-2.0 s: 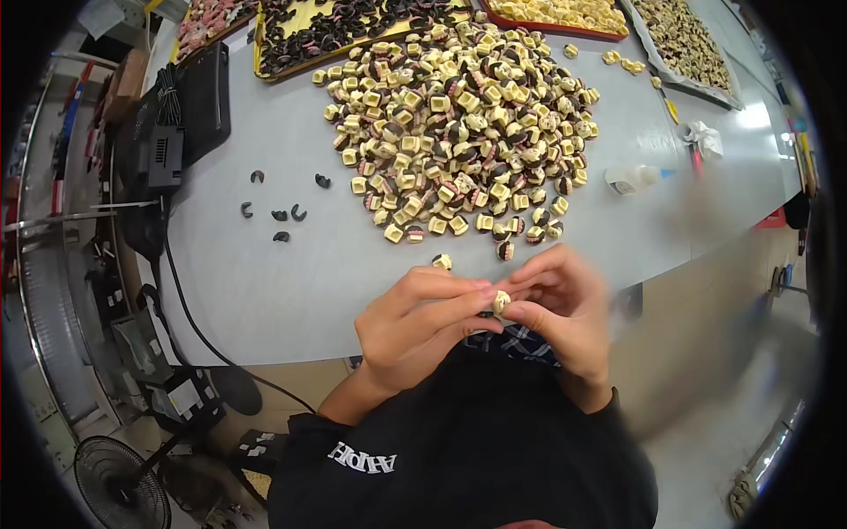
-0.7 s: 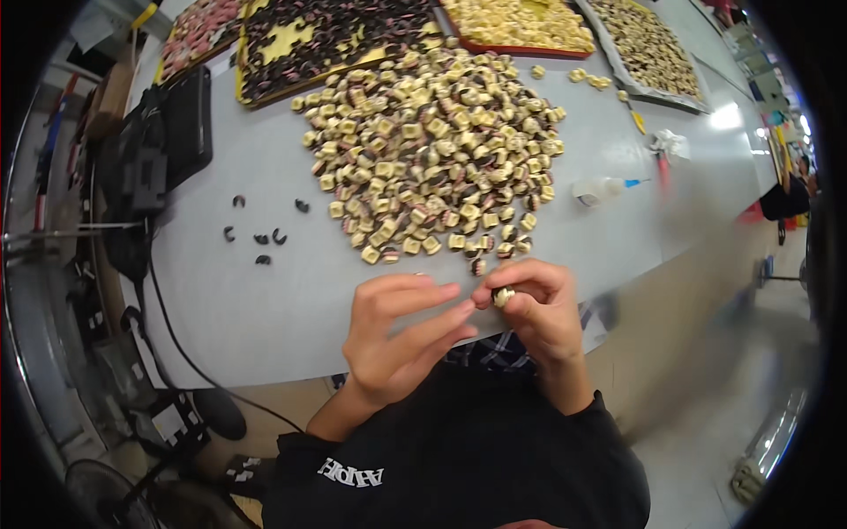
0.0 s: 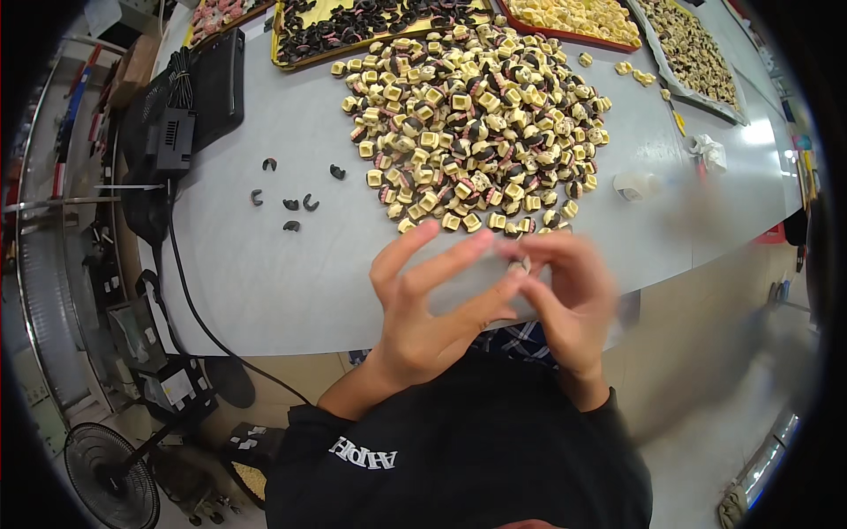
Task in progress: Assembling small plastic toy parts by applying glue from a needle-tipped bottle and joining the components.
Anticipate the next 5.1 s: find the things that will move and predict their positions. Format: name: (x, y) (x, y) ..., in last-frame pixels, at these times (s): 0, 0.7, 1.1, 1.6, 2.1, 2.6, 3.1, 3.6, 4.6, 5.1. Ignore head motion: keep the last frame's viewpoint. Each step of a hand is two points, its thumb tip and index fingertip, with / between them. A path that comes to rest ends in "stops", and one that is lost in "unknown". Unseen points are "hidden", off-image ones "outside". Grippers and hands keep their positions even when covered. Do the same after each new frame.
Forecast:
glue bottle with blue needle tip: (638, 186) (638, 186) (638, 186) (649, 194) (630, 236) (602, 263) (602, 265) (605, 263) (607, 258) (669, 209)
black C-shaped hair piece: (291, 226) (305, 225) (307, 243) (396, 293) (490, 288) (505, 302) (508, 304) (507, 306) (505, 301) (494, 308)
left hand: (494, 296)/(512, 274) (315, 234)/(304, 212) (313, 244)/(309, 233) (384, 295)/(394, 269) (487, 301)/(484, 269) (505, 326)/(500, 287) (509, 327)/(505, 289) (510, 331)/(503, 289) (508, 326)/(499, 285) (499, 319)/(493, 284)
right hand: (513, 283)/(529, 233) (674, 251)/(683, 238) (651, 230)/(685, 214) (633, 198)/(651, 181) (658, 234)/(636, 207) (631, 261)/(588, 238) (633, 266)/(590, 241) (635, 263)/(593, 241) (645, 258)/(607, 230) (658, 221)/(685, 208)

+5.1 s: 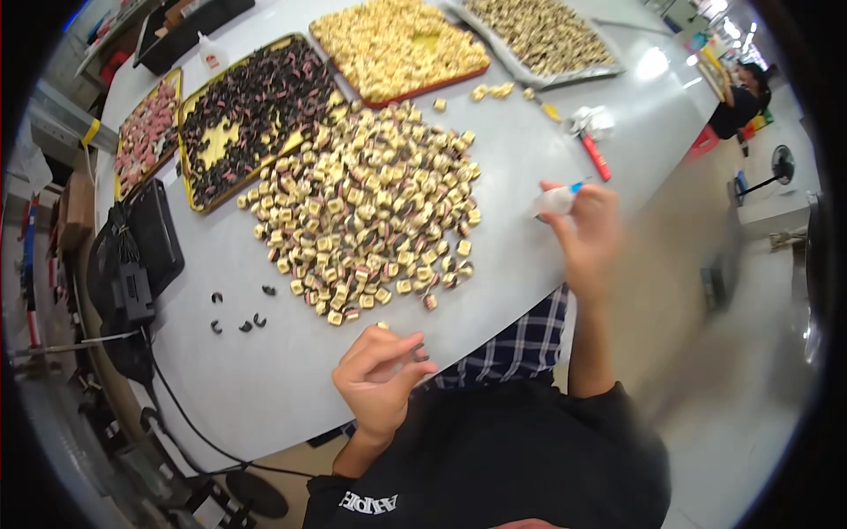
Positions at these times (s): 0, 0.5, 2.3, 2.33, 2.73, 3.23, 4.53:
glue bottle with blue needle tip: (555, 201) (532, 195) stops
black C-shaped hair piece: (418, 357) (411, 345) (434, 350) (434, 352) (448, 350) (456, 334) hidden
cream toy head: (528, 94) (528, 94) (446, 342) (445, 345) (452, 349) (459, 331) hidden
left hand: (435, 362)/(416, 337) (428, 353)/(414, 332) (447, 360)/(431, 335) (448, 361)/(432, 335) (452, 353)/(438, 332) (444, 359)/(422, 338) (253, 340)/(236, 323)
right hand: (553, 214)/(573, 189) (558, 106)/(551, 91) (456, 338)/(448, 321) (455, 342)/(444, 323) (454, 347)/(433, 331) (467, 333)/(443, 319) (587, 217)/(583, 201)

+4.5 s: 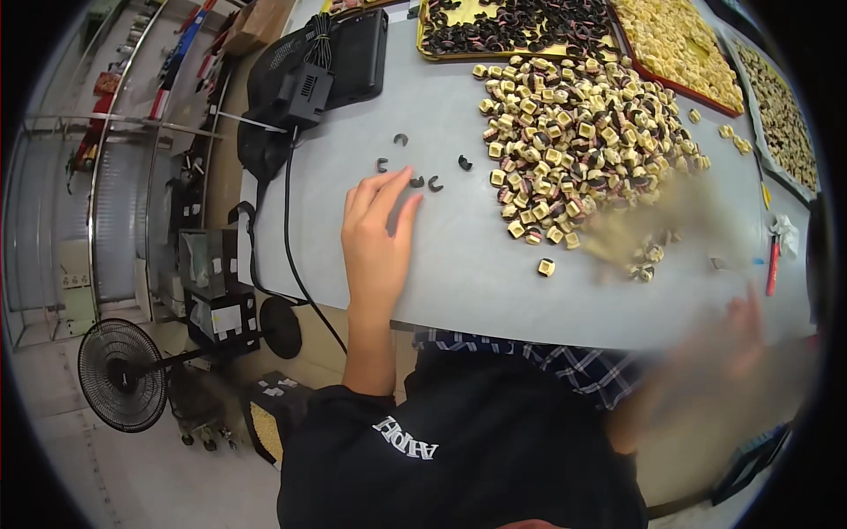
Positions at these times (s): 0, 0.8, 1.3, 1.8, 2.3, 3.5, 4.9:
glue bottle with blue needle tip: (725, 262) (725, 262) (681, 288) (677, 307) (667, 308) (669, 304) (732, 236)
black C-shaped hair piece: (416, 181) (449, 223) (541, 278) (575, 303) (579, 309) (580, 311) (558, 302)
left hand: (412, 199)/(406, 173) (450, 227)/(440, 207) (541, 291)/(526, 240) (575, 325)/(573, 262) (579, 334)/(574, 278) (580, 338)/(576, 278) (566, 319)/(561, 265)
right hand: (744, 313)/(749, 298) (721, 250)/(737, 234) (697, 297)/(693, 257) (713, 312)/(682, 278) (697, 315)/(670, 284) (697, 313)/(674, 282) (730, 138)/(725, 122)

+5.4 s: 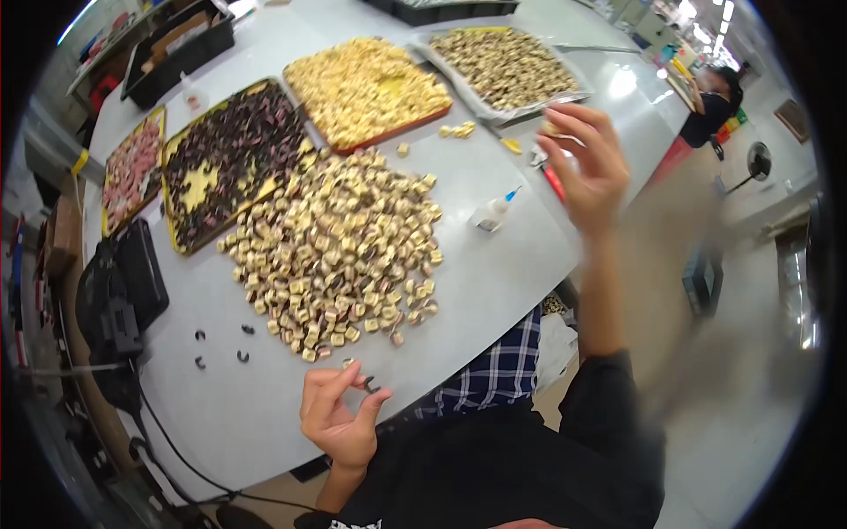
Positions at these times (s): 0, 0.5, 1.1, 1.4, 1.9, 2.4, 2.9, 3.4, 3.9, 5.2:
black C-shaped hair piece: (371, 385) (391, 375) (410, 385) (416, 383) (414, 391) hidden hidden hidden hidden hidden
cream toy head: (548, 128) (417, 352) (412, 384) (417, 382) (414, 390) (376, 332) (367, 337) stops
left hand: (394, 387)/(356, 363) (412, 384)/(378, 357) (418, 393)/(400, 376) (420, 388)/(407, 368) (411, 385)/(410, 373) (439, 474)/(436, 435) outside (378, 509)/(387, 527) outside outside/(354, 528)
right hand: (547, 141)/(551, 117) (420, 360)/(412, 339) (418, 386)/(405, 346) (420, 385)/(410, 346) (416, 390)/(430, 344) (398, 333)/(397, 325) (396, 334)/(383, 329) (401, 334)/(390, 327) (409, 330)/(403, 329) (436, 318)/(434, 311)

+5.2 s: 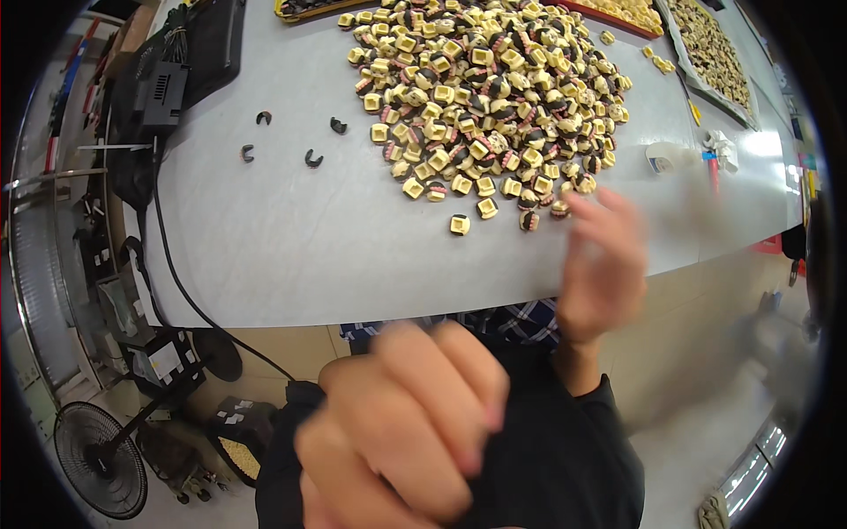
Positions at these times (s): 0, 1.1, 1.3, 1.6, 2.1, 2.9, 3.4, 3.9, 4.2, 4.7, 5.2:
glue bottle with blue needle tip: (671, 157) (699, 183) (675, 218) (633, 250) (635, 240) (637, 239) (638, 238) (650, 235) (698, 185) (657, 154) (657, 154)
black C-shaped hair piece: (314, 159) (322, 187) (468, 246) (529, 271) (534, 276) (536, 279) (537, 281) (531, 274) (519, 271) (516, 274) (510, 268)
cream toy head: (648, 52) (648, 52) (648, 52) (648, 52) (648, 52) (648, 52) (648, 52) (648, 52) (648, 52) (648, 52) (684, 40)
left hand: outside/(410, 528) (336, 198)/(318, 177) (462, 252)/(446, 221) (518, 289)/(514, 260) (530, 296)/(515, 253) unknown
right hand: (575, 230)/(589, 220) (700, 185)/(696, 157) (698, 239)/(672, 192) (692, 237)/(656, 197) (680, 244)/(631, 212) (678, 241)/(630, 212) (679, 245)/(634, 212) (689, 241)/(655, 203) (687, 195)/(705, 182) (688, 137)/(696, 124) (688, 61)/(687, 43)

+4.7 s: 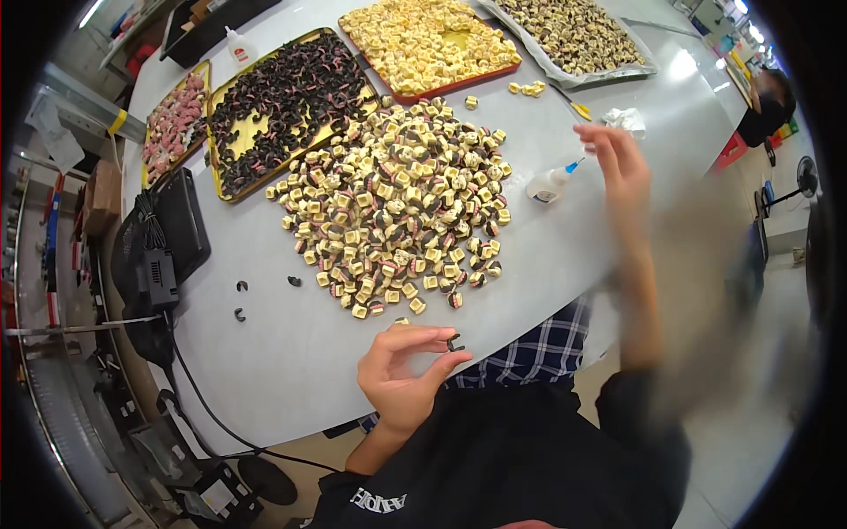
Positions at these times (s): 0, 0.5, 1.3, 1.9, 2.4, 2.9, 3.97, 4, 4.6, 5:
glue bottle with blue needle tip: (549, 185) (549, 185) (549, 185) (549, 185) (549, 185) (549, 185) (549, 185) (549, 185) (550, 182) (542, 234)
black C-shaped hair piece: (454, 343) (448, 340) (468, 354) (465, 351) (479, 331) (477, 362) hidden hidden hidden hidden
black C-shaped hair piece: (240, 315) (240, 315) (240, 315) (240, 315) (240, 315) (240, 315) (239, 341) (241, 340) (326, 334) (388, 334)
cream toy head: (515, 89) (531, 62) (479, 347) (471, 351) (485, 328) (482, 361) hidden hidden hidden hidden
left hand: (462, 351)/(429, 329) (458, 347)/(426, 327) (474, 361)/(449, 345) (476, 356)/(452, 340) (474, 361)/(438, 330) (467, 354)/(473, 340) (257, 329)/(242, 308) (258, 330)/(245, 311) (331, 340)/(320, 330) (392, 346)/(380, 339)
right hand: (575, 147)/(577, 130) (545, 78)/(538, 61) (487, 353)/(471, 306) (475, 355)/(453, 321) (491, 330)/(465, 320) (481, 360)/(461, 297) (608, 211)/(609, 194) (608, 211)/(610, 194) (552, 187)/(562, 157) (555, 232)/(550, 202)

